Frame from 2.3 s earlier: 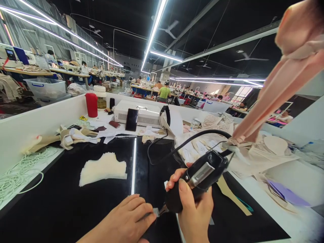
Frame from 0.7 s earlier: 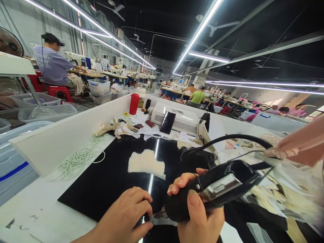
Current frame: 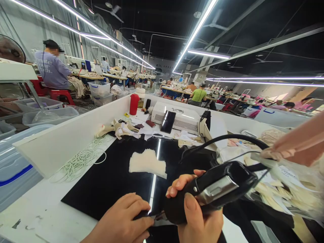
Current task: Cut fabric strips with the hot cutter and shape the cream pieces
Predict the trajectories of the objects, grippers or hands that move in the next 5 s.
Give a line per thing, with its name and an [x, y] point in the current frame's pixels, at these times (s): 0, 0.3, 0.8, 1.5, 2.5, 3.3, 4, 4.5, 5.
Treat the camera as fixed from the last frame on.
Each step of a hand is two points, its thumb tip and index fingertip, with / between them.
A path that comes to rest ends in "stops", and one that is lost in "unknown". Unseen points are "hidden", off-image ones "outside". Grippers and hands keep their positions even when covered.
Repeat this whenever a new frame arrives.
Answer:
black handheld hot cutter: [210, 192] [210, 191] [211, 191] [221, 193] [223, 184] [222, 191] [225, 199] [265, 204] [279, 208]
thin translucent fabric piece: [159, 221] [160, 221] [160, 222] [164, 221] [171, 217] [168, 223] [164, 223] [175, 218] [185, 221]
left hand: [148, 225]/[153, 223] [148, 226]/[152, 223] [148, 225]/[151, 226] [151, 223]/[153, 228] [159, 238]/[175, 205] outside/[174, 206] outside/[175, 209] [154, 205]/[156, 215] [174, 198]/[183, 205]
right hand: [189, 188]/[195, 176] [189, 187]/[194, 174] [191, 187]/[196, 175] [198, 193]/[202, 175] [199, 178]/[208, 169] [200, 181]/[207, 175] [203, 191]/[208, 178] [231, 191]/[241, 185] [245, 191]/[258, 192]

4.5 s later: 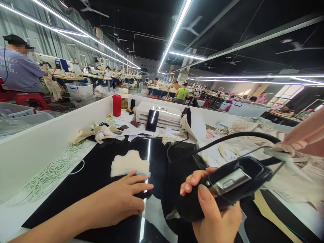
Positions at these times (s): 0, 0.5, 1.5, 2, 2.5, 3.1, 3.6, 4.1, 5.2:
black handheld hot cutter: [223, 188] [235, 189] [236, 199] [235, 205] [237, 213] [235, 212] [254, 201] [234, 206] [231, 217]
thin translucent fabric piece: [157, 216] [167, 217] [169, 216] [168, 215] [168, 218] [168, 219] [172, 225] [167, 224] [164, 225]
left hand: [137, 207]/[139, 217] [157, 196]/[165, 201] outside/[182, 224] outside/[183, 226] outside/[182, 225] outside/[178, 216] [157, 238]/[159, 241] [159, 231]/[164, 237] outside/[171, 235]
right hand: [198, 180]/[207, 174] [209, 178]/[221, 177] [209, 186]/[219, 183] [208, 192]/[217, 186] [209, 204]/[215, 191] [206, 204]/[213, 191] [221, 192]/[233, 186] [205, 198]/[214, 188] [203, 206]/[209, 193]

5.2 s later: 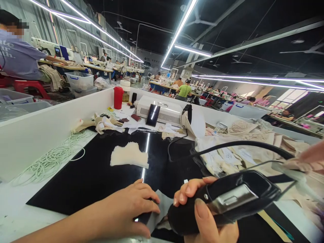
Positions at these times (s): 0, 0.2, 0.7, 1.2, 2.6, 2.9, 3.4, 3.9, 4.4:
black handheld hot cutter: [224, 202] [223, 210] [233, 200] [235, 185] [243, 179] [242, 169] [241, 162] stops
thin translucent fabric piece: [159, 211] [159, 208] [160, 206] [161, 206] [162, 205] [158, 203] [159, 203] [135, 174] [132, 156]
left hand: [147, 241]/[164, 219] [149, 240]/[165, 217] [150, 241]/[163, 216] [164, 233]/[175, 205] [162, 220]/[172, 198] [152, 192]/[156, 191] [153, 196]/[154, 198] [133, 177]/[136, 165] [125, 156]/[130, 150]
right hand: [198, 192]/[204, 181] [197, 200]/[204, 184] [201, 186]/[210, 179] [206, 172]/[217, 171] [213, 168]/[224, 169] [215, 168]/[221, 163] [159, 199]/[159, 189] [145, 171]/[144, 174] [139, 156]/[138, 155]

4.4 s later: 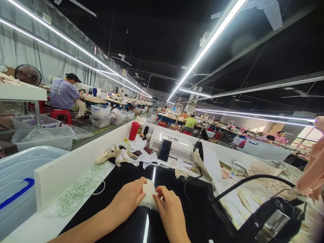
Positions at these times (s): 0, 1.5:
left hand: [142, 194]/[147, 188] [147, 206]/[145, 194]

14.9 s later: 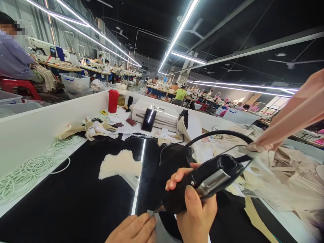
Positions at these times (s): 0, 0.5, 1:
black handheld hot cutter: [204, 182] [199, 182] [224, 190]
right hand: [188, 182]/[192, 168] [183, 182]/[189, 168] [208, 189]/[211, 175]

